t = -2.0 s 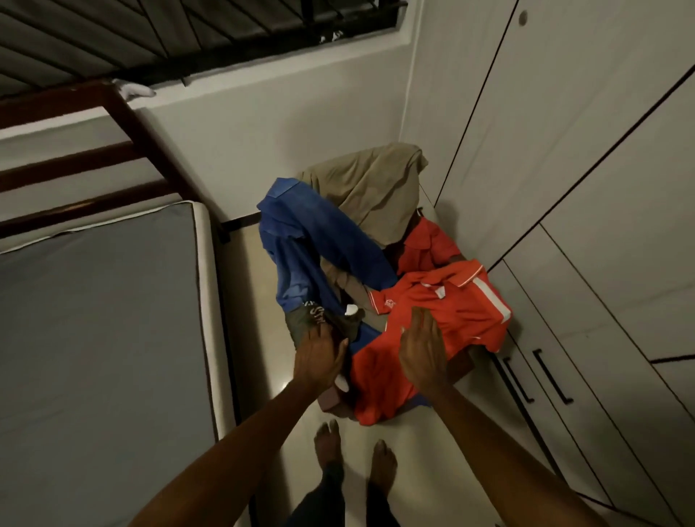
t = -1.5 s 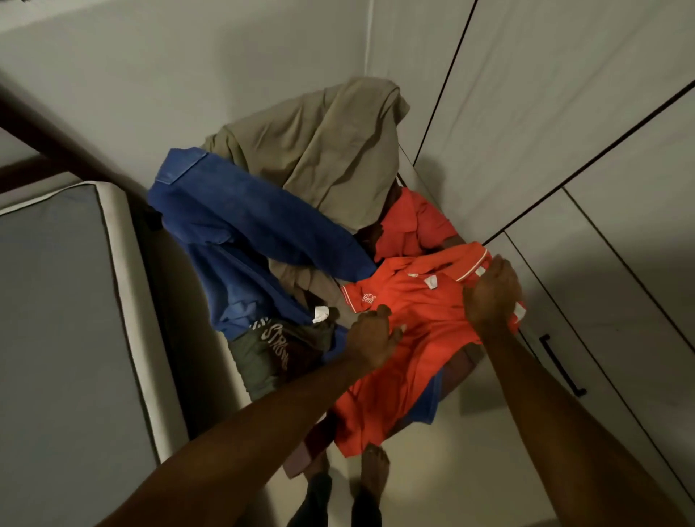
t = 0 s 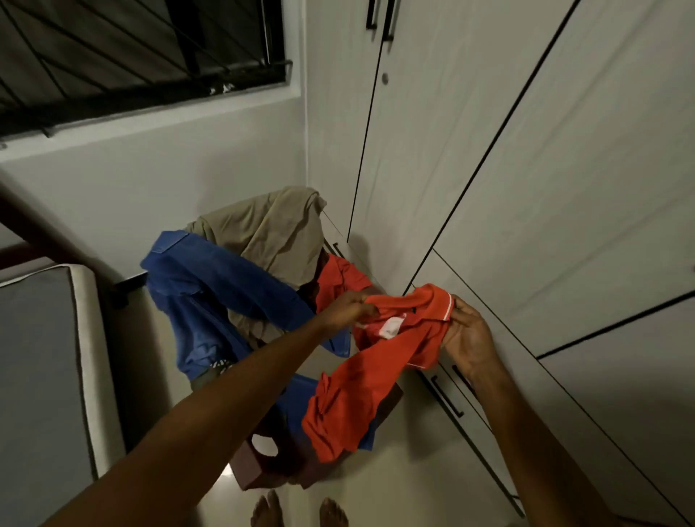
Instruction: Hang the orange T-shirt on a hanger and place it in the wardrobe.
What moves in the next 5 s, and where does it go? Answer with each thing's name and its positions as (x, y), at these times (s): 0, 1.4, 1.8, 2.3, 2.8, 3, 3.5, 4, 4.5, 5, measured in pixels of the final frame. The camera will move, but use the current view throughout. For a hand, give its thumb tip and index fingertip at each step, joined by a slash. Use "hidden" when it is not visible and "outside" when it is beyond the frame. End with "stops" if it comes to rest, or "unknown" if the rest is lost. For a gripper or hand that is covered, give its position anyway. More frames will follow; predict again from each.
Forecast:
orange polo T-shirt: (378, 364) outside outside hidden outside outside outside hidden outside outside
left hand: (373, 318)/(373, 321) outside unknown
right hand: (443, 314)/(434, 299) outside outside unknown

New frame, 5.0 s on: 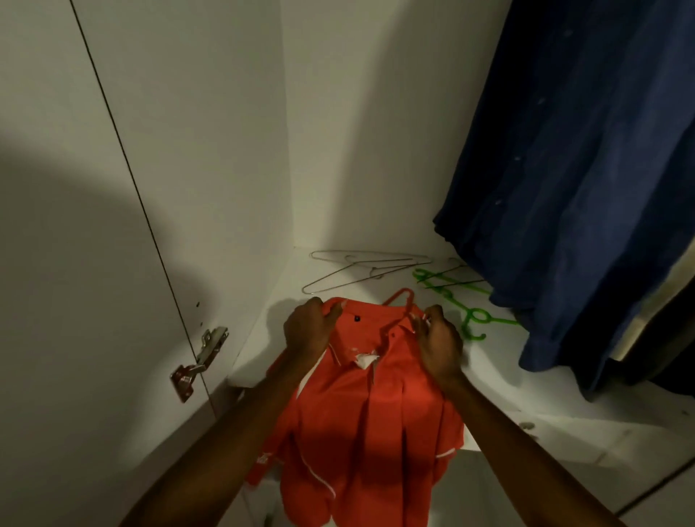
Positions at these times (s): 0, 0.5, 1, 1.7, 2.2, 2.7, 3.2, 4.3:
orange polo T-shirt: (367, 418) (367, 425) (366, 410) (365, 392) (353, 380) (353, 374) (374, 346) (394, 372)
red plastic hanger: (402, 299) (402, 299) (400, 293) (400, 208) (411, 211) (382, 243) (387, 225) (421, 281)
left hand: (347, 304)/(325, 317) (345, 327)/(331, 319) (345, 298)/(333, 297) (353, 285)/(346, 289) (339, 267)/(342, 271) (337, 250)/(328, 253) (333, 220)/(332, 221) (371, 246)/(362, 261)
right hand: (415, 313)/(423, 321) (395, 324)/(413, 331) (404, 308)/(425, 299) (428, 195)/(430, 184) (437, 202)/(436, 192) (395, 217)/(393, 213) (394, 233)/(398, 235) (396, 282)/(393, 281)

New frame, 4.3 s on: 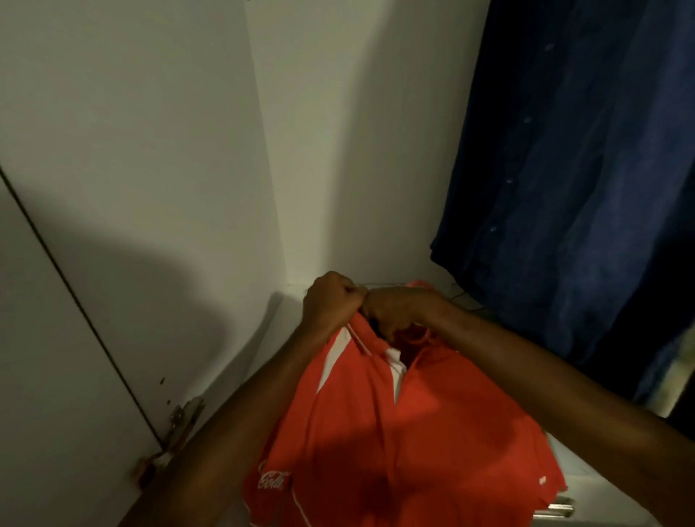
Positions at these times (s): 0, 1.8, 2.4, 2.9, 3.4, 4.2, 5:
orange polo T-shirt: (396, 435) (391, 475) (392, 479) (391, 479) (395, 484) (396, 478) (398, 471)
red plastic hanger: (417, 326) (396, 350) (396, 350) (396, 350) (396, 350) (392, 355) (395, 316)
left hand: (360, 290)/(351, 307) (392, 382)/(391, 374) (386, 380)/(388, 371) (385, 378)/(386, 374) (375, 374)/(369, 365) (382, 369)/(379, 364) (390, 340)/(408, 319)
right hand: (392, 327)/(388, 326) (407, 391)/(403, 385) (400, 401)/(398, 395) (397, 396)/(390, 389) (399, 395)/(390, 390) (419, 384)/(433, 372) (430, 373)/(418, 343)

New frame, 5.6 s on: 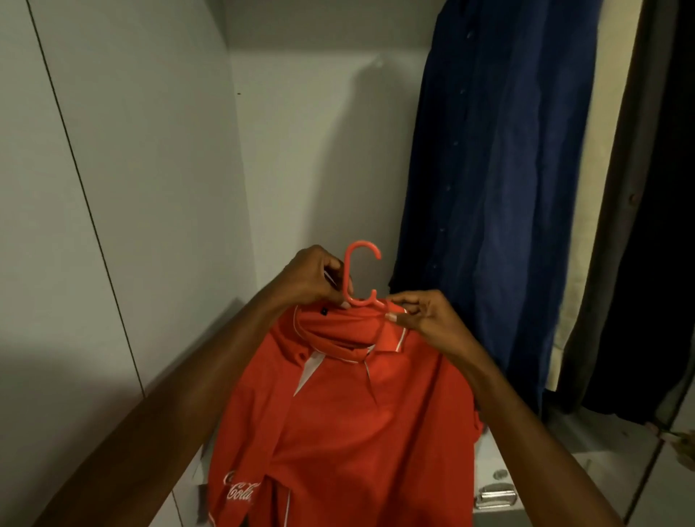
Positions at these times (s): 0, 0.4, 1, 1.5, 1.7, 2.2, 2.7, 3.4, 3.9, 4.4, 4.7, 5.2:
orange polo T-shirt: (353, 429) (349, 416) (378, 401) (427, 435) (433, 447) (430, 460) (410, 479) (375, 461) (376, 464) (382, 466) (390, 467) (386, 427)
red plastic hanger: (353, 293) (349, 286) (386, 259) (427, 271) (420, 277) (439, 293) (390, 305) (368, 291) (364, 296) (368, 297) (372, 305) (375, 249)
left hand: (344, 309)/(348, 292) (344, 300)/(347, 285) (319, 273)/(318, 274) (354, 268)/(323, 286) (351, 335)/(302, 292) (265, 292)/(289, 279) (316, 312)/(331, 326) (367, 303)/(365, 298) (360, 308)/(359, 298) (376, 307)/(350, 291) (370, 322)/(337, 323) (325, 281)/(322, 256)
right hand: (388, 319)/(382, 303) (388, 316)/(399, 323) (425, 286)/(417, 279) (441, 293)/(435, 293) (435, 298)/(432, 300) (456, 319)/(461, 326) (408, 326)/(408, 334) (431, 341)/(432, 305) (424, 340)/(424, 327) (411, 326)/(415, 296) (424, 351)/(421, 308) (439, 295)/(448, 294)

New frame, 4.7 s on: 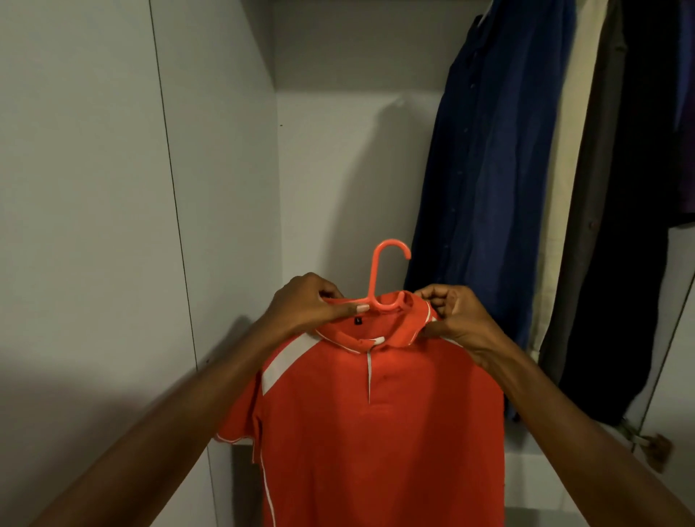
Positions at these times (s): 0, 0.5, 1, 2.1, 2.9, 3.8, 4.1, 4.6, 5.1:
orange polo T-shirt: (378, 424) (377, 394) (387, 345) (398, 228) (426, 180) (449, 138) (463, 127) (469, 135) (454, 166)
red plastic hanger: (374, 299) (378, 255) (393, 203) (375, 91) (414, 48) (453, 19) outside (483, 1) outside
left hand: (368, 308)/(345, 311) (337, 275)/(336, 257) (314, 241)/(307, 241) (311, 149)/(314, 144) (347, 132)/(342, 129) (411, 90)/(404, 95) (428, 69)/(423, 73) (434, 82)/(434, 82) (447, 100)/(431, 106)
right hand: (413, 339)/(414, 305) (428, 295)/(436, 295) (455, 230)/(458, 240) (496, 111)/(487, 118) (509, 34)/(502, 53) outside/(500, 18) outside/(520, 0) (525, 2)/(526, 14) (505, 68)/(530, 50)

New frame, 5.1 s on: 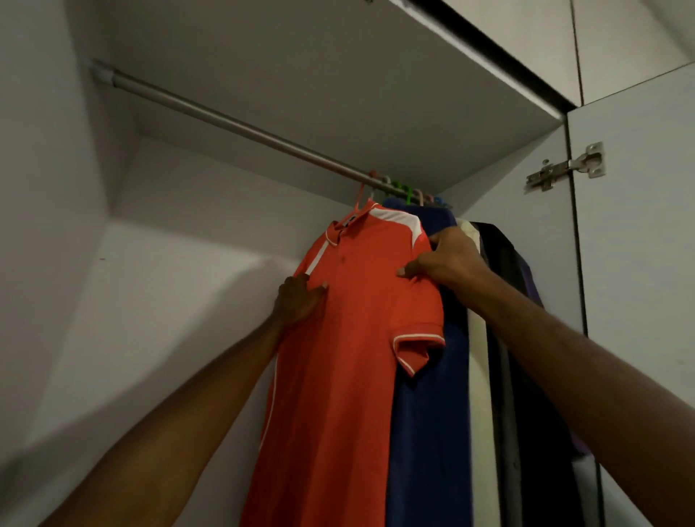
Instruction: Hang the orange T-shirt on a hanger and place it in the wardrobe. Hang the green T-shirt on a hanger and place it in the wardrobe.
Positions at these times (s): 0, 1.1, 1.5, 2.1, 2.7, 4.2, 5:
orange polo T-shirt: (342, 364) (423, 431) (423, 431) hidden hidden hidden hidden
left hand: (328, 282)/(309, 281) outside unknown
right hand: (398, 273)/(418, 262) outside unknown

